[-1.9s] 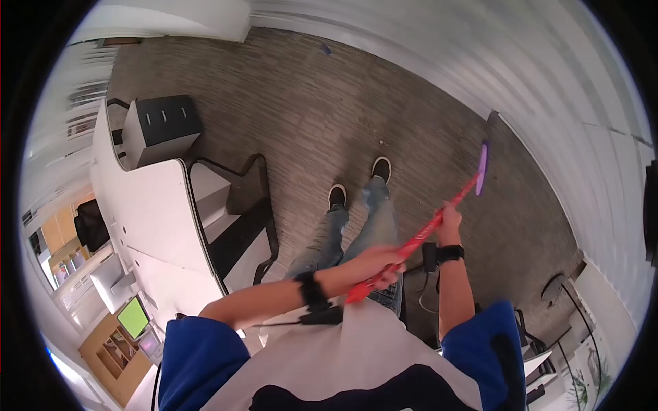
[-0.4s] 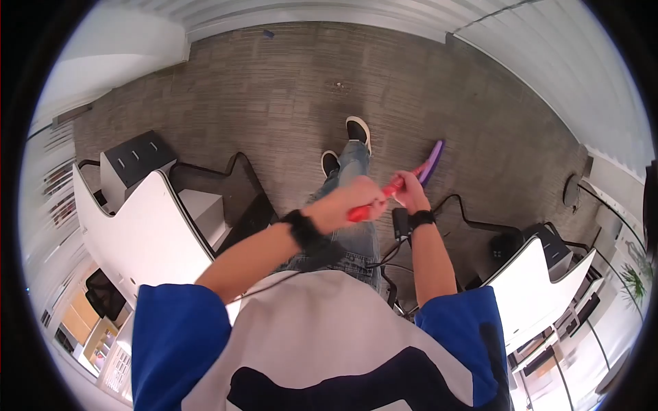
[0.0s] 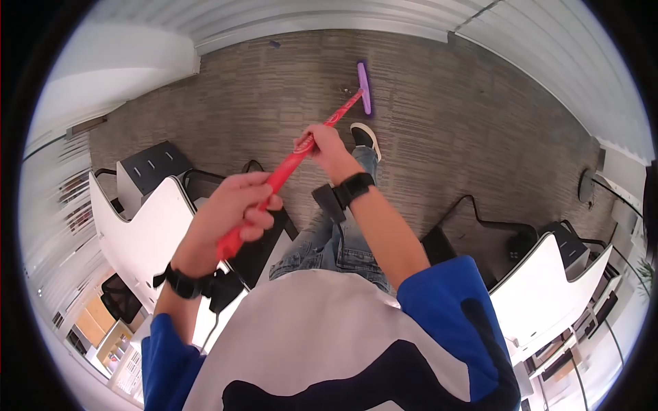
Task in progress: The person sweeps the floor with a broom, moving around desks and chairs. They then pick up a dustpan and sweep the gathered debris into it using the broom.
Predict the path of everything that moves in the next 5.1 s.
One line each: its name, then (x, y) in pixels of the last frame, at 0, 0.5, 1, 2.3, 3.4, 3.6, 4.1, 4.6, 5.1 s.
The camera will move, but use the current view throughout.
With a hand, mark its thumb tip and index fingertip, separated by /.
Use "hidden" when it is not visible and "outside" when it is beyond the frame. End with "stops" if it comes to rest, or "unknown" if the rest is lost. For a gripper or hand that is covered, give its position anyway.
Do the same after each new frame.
red broom with purple head: (317, 138) (420, 191) (326, 158) (328, 159) (386, 170) (299, 128) (200, 68) (204, 43) (244, 25)
left hand: (268, 188)/(282, 180) (401, 209)/(404, 207) (270, 198)/(282, 192) (309, 223)/(315, 218) (207, 208)/(224, 213) (216, 147)/(230, 155) (228, 65)/(232, 67) (224, 45)/(224, 46) (278, 47)/(274, 46)
right hand: (307, 129)/(305, 132) (420, 178)/(423, 179) (320, 144)/(321, 147) (319, 145)/(326, 150) (376, 157)/(380, 163) (295, 125)/(297, 133) (155, 59)/(154, 68) (175, 30)/(175, 43) (193, 4)/(193, 14)

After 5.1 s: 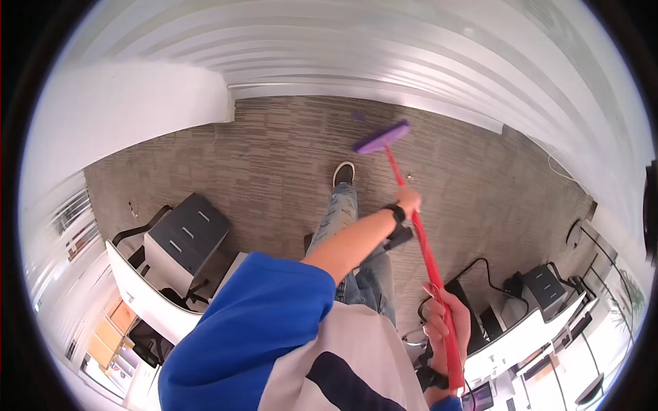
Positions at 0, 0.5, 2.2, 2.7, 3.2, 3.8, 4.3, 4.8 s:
red broom with purple head: (417, 224) (396, 227) (427, 243) (420, 241) (442, 262) (414, 246) (430, 276) (435, 276)
left hand: (413, 209)/(411, 209) (388, 199)/(389, 202) (418, 217)/(414, 221) (405, 209)/(406, 212) (434, 238)/(434, 239) (401, 218)/(400, 220) (421, 246)/(420, 247) (428, 250)/(427, 251)
right hand: (444, 293)/(428, 285) (444, 301)/(423, 293) (452, 304)/(439, 299) (453, 305)/(440, 299) (462, 326)/(452, 319) (444, 301)/(434, 294) (449, 339)/(439, 332) (448, 331)/(440, 323)

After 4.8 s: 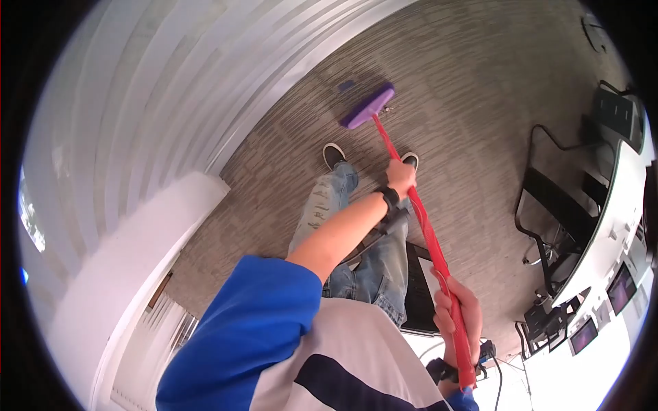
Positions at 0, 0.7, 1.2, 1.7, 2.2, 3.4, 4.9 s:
red broom with purple head: (415, 200) (404, 264) (507, 331) (523, 239) (462, 248) (491, 245) (502, 327)
left hand: (410, 171)/(409, 172) (378, 209)/(378, 211) (324, 245)/(324, 238) (268, 292)/(270, 287) (281, 296)/(282, 290) (469, 312)/(460, 319) outside
right hand: (453, 279)/(436, 272) (453, 367)/(447, 373) (490, 350)/(481, 353) (510, 236)/(506, 233) (434, 258)/(433, 261) (463, 209)/(459, 210) (463, 268)/(464, 273)

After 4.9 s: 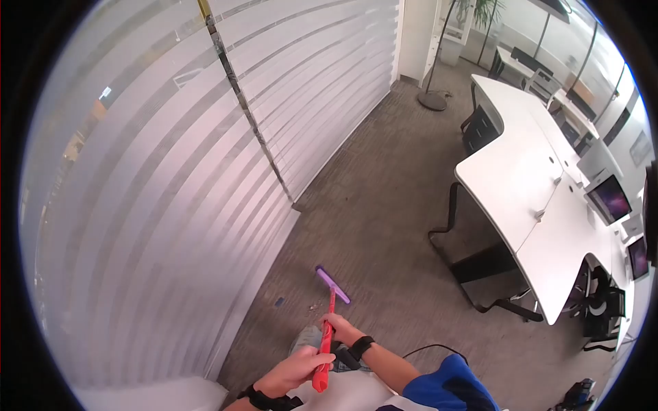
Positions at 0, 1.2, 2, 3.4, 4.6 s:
red broom with purple head: (330, 321) (435, 127) (450, 56) (492, 51) (543, 78)
left hand: (331, 354)/(330, 362) (354, 119)/(352, 120) (368, 78)/(368, 81) (464, 57)/(463, 58) (507, 68)/(507, 68)
right hand: (324, 322)/(327, 324) (436, 127)/(435, 128) (452, 56)/(450, 55) (496, 52)/(494, 51) (545, 80)/(544, 78)

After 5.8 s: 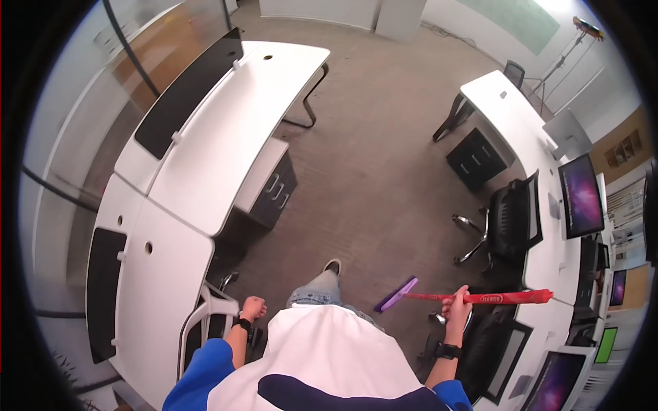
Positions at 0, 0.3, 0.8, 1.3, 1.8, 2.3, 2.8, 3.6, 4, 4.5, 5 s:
red broom with purple head: (458, 298) (486, 249) (499, 163) (485, 131) (502, 129) hidden hidden hidden (466, 134) stops
left hand: (263, 300)/(265, 303) (313, 195)/(314, 198) (361, 147)/(360, 152) (371, 99)/(371, 103) (383, 68)/(383, 71) (393, 62)/(393, 65) (369, 60)/(371, 62) (331, 24)/(333, 25) (327, 20)/(329, 19) (289, 9)/(288, 10) (293, 2)/(294, 3)
right hand: (466, 286)/(456, 296) (495, 225)/(486, 236) (511, 143)/(506, 150) (502, 115)/(500, 120) (499, 112)/(498, 117) (486, 94)/(485, 98) (427, 50)/(427, 51) (365, 13)/(366, 15) (315, 0)/outside outside (215, 21)/(217, 22)

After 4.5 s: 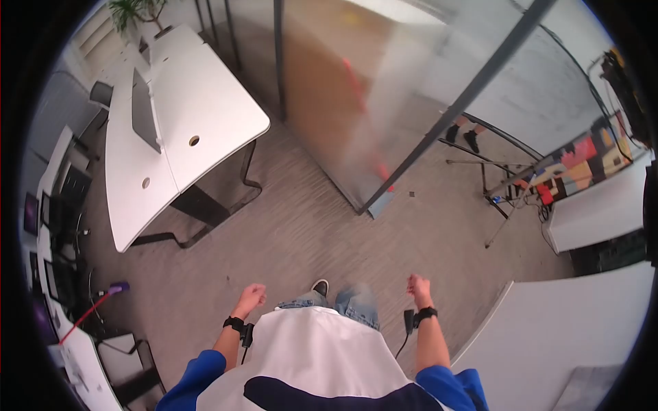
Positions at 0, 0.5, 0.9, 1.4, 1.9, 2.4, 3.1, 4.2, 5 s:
blue long-handled dustpan: (379, 203) (379, 203) (379, 203) (377, 205) (398, 215) (333, 250) (155, 297) (117, 259) hidden
left hand: (260, 291)/(264, 290) (330, 330)/(331, 331) (379, 313)/(380, 312) (387, 308)/(389, 308) (349, 364)/(352, 362) (274, 403)/(277, 400) (176, 396)/(179, 394) (61, 329)/(70, 345) unknown
right hand: (413, 274)/(409, 279) (422, 146)/(422, 152) (409, 150)/(410, 150) (416, 156)/(417, 153) (419, 182)/(425, 180) (311, 236)/(315, 229) (104, 288)/(106, 283) (70, 231)/(73, 230) unknown

